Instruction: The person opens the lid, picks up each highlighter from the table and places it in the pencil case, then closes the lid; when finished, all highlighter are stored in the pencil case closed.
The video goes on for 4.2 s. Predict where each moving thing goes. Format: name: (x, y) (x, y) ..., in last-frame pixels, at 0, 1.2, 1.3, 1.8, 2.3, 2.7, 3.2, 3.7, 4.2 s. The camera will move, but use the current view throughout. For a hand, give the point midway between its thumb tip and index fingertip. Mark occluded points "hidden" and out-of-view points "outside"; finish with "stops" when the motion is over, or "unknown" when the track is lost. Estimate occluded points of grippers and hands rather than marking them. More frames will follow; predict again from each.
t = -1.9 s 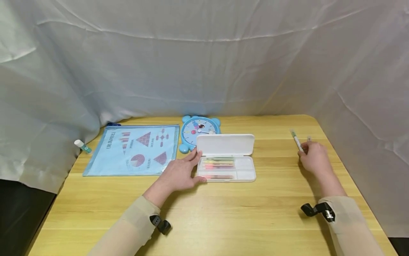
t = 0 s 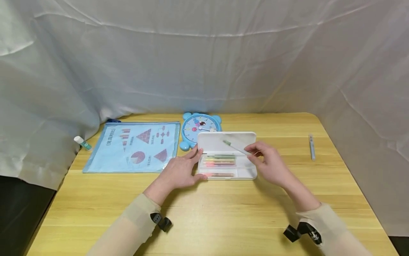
green and white highlighter: (236, 147) (219, 171) stops
blue highlighter: (313, 147) (313, 147) (313, 147) (313, 147) (313, 147) (310, 144) (307, 144) (287, 138) (252, 146)
right hand: (248, 154) (229, 171) (232, 169) (268, 153) (305, 146) (313, 149) (312, 150) (294, 143) (261, 151)

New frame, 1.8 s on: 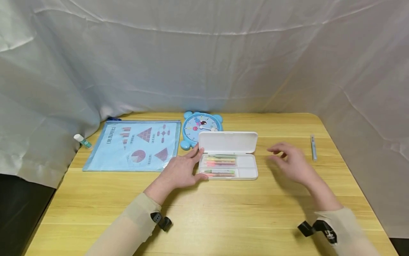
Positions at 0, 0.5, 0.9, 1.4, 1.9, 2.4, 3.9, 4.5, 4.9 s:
blue highlighter: (314, 148) (314, 148) (313, 146) (310, 145) (291, 139) (255, 147) (222, 169) stops
right hand: (269, 154) (307, 147) (314, 150) (314, 151) (296, 143) (262, 151) (228, 170) (230, 168) (236, 160)

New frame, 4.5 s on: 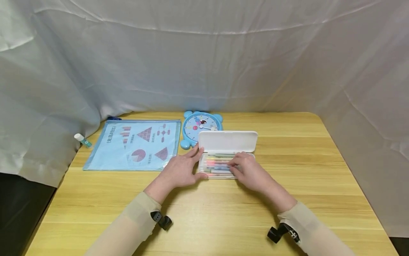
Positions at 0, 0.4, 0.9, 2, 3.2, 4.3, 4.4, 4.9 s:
left hand: (207, 161) (208, 161) (208, 161) (208, 161) (205, 156) (205, 161) (205, 161) (203, 151)
right hand: (229, 168) (235, 159) (254, 133) (255, 134) (255, 138) (256, 147) (256, 149) (256, 152)

